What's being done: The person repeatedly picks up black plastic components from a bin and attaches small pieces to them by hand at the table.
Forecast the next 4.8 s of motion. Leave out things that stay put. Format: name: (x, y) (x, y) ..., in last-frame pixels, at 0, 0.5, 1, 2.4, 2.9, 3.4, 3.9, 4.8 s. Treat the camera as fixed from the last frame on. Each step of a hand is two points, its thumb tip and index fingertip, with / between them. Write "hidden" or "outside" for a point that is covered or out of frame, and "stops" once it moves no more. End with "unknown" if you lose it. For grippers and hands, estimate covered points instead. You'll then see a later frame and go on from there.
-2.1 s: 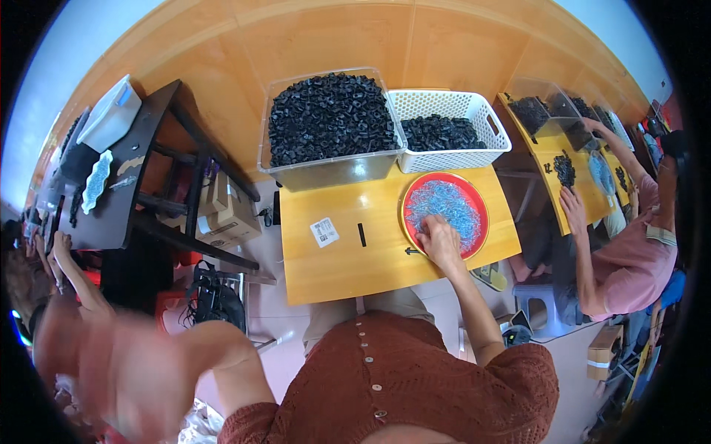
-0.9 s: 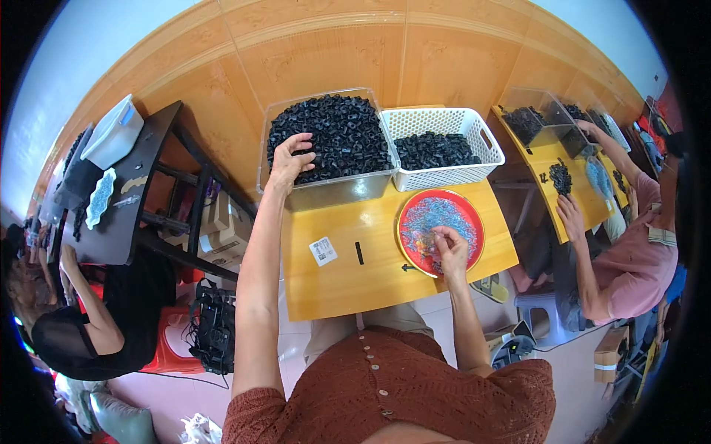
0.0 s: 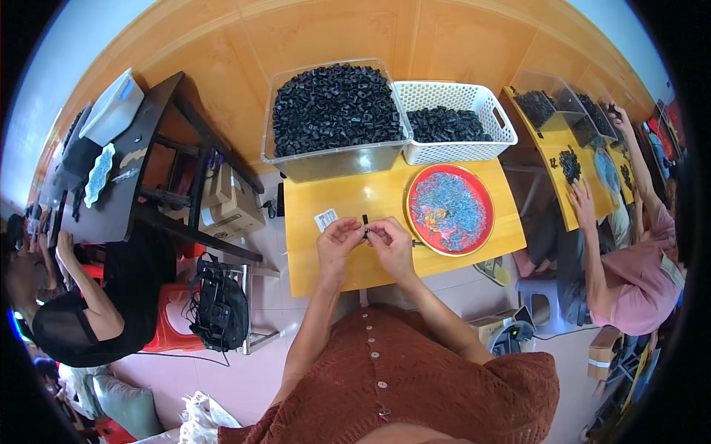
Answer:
small black plastic clip piece: (363, 232) (356, 229) (352, 236) (351, 237) (353, 238) (348, 235) (357, 234) (362, 239)
tiny metal spring: (399, 216) (366, 230) (359, 236) hidden hidden hidden hidden hidden
left hand: (360, 231)/(356, 220) (358, 233)/(357, 224) (356, 239)/(352, 230) (353, 241)/(352, 235) (354, 243)/(353, 236) (350, 239)/(350, 232) (357, 239)/(359, 232) (364, 243)/(367, 236)
right hand: (369, 234)/(368, 228) (374, 231)/(371, 226) (366, 236)/(365, 232) (366, 202)/(363, 197) (357, 122)/(353, 118) (356, 109)/(355, 105) (367, 225)/(363, 219) (370, 233)/(367, 231)

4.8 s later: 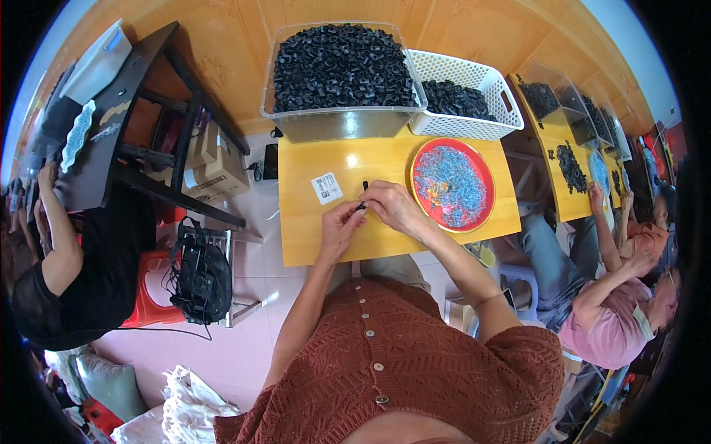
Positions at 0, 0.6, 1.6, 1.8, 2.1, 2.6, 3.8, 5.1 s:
left hand: (362, 211)/(364, 204) (362, 212)/(366, 210) (359, 204)/(362, 202) (357, 202)/(359, 199) (355, 203)/(357, 201) (353, 200)/(357, 198) (352, 198)/(356, 200) (350, 196)/(353, 197)
right hand: (371, 201)/(368, 199) (370, 203)/(370, 201) (366, 211)/(364, 202) (363, 208)/(361, 198) (362, 210)/(360, 201) (359, 206)/(356, 192) (359, 205)/(357, 186) (358, 204)/(355, 186)

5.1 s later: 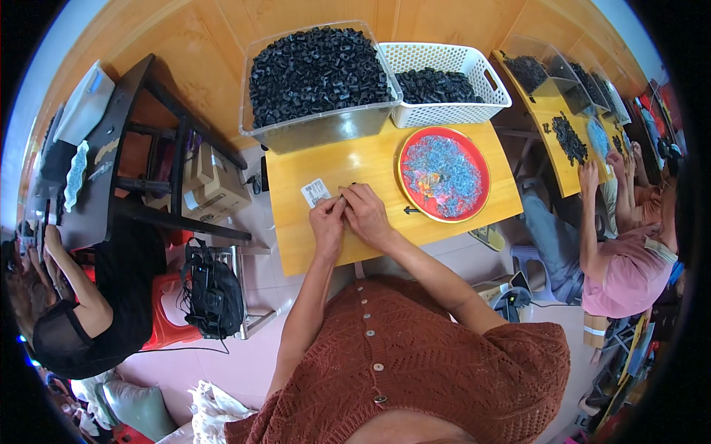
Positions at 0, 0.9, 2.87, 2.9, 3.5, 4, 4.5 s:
right hand: (350, 206)/(345, 189) (360, 200)/(358, 198) (353, 205)/(351, 193) (353, 205)/(351, 193) (352, 210)/(347, 197) (354, 210)/(354, 198) (360, 195)/(362, 187)

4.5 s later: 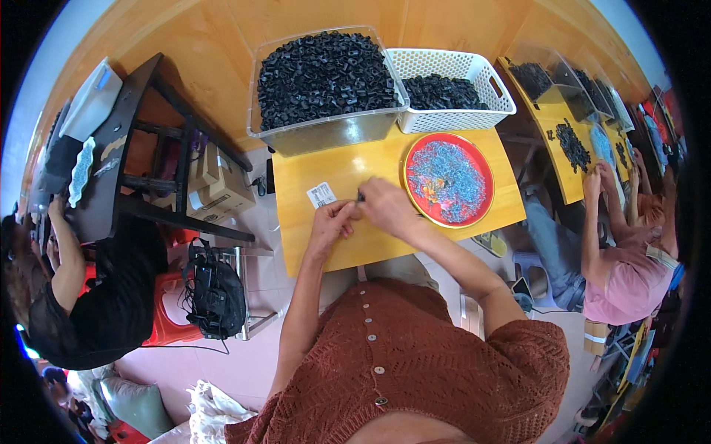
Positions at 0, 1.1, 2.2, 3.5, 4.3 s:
tiny metal spring: hidden hidden (435, 175) (359, 209) (359, 208)
left hand: (352, 205)/(357, 209) (310, 106)/(308, 96) (358, 210)/(358, 198) (353, 212)/(350, 205) (356, 213)/(357, 206)
right hand: (365, 200)/(368, 191) (443, 202)/(441, 197) (444, 185)/(437, 177) (363, 208)/(365, 203) (367, 201)/(367, 197)

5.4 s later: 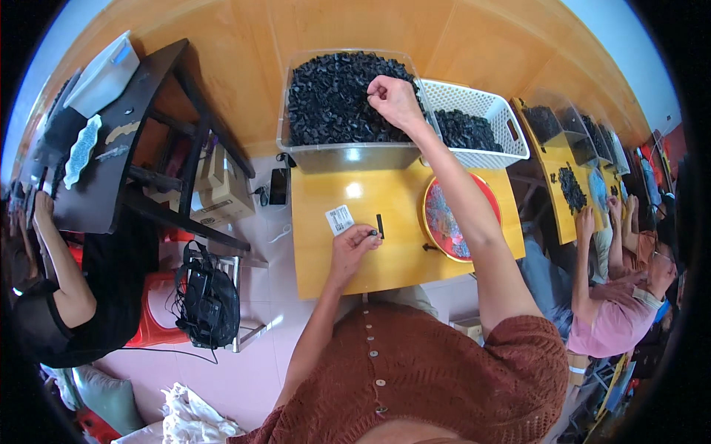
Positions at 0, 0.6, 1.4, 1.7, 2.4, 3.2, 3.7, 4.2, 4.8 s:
small black plastic clip piece: (370, 94) (379, 230) (376, 231) (375, 232) (375, 231) hidden hidden hidden hidden
left hand: (374, 238)/(375, 231) (371, 237)/(373, 229) (372, 236)/(374, 228) (372, 236)/(375, 231) (373, 236)/(375, 234) (369, 227)/(371, 226) (373, 228)/(370, 221) (355, 129)/(349, 120) (351, 126)/(343, 123)
right hand: (373, 100)/(371, 96) (385, 230)/(379, 223) (382, 230)/(378, 225) (381, 231)/(381, 229) (380, 234)/(383, 229) (377, 239)/(375, 229) (483, 138)/(496, 122) (477, 214)/(479, 206) (440, 233)/(440, 227)

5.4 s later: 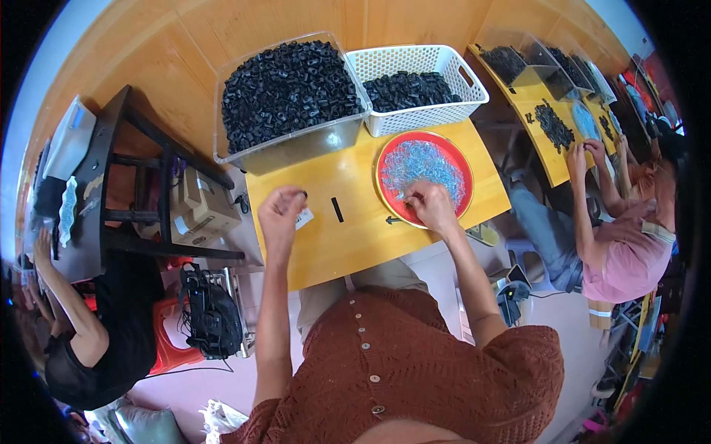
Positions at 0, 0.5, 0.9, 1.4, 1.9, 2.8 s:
small black plastic clip piece: (304, 194) (324, 227) stops
left hand: (300, 196)/(298, 190) (321, 227)/(321, 223) (322, 229)/(322, 225) (329, 229)/(326, 222) stops
right hand: (418, 193)/(416, 190) (424, 202)/(423, 198) (416, 212)/(418, 207) (365, 210)/(365, 206) (331, 220)/(332, 217) (295, 105)/(291, 105)

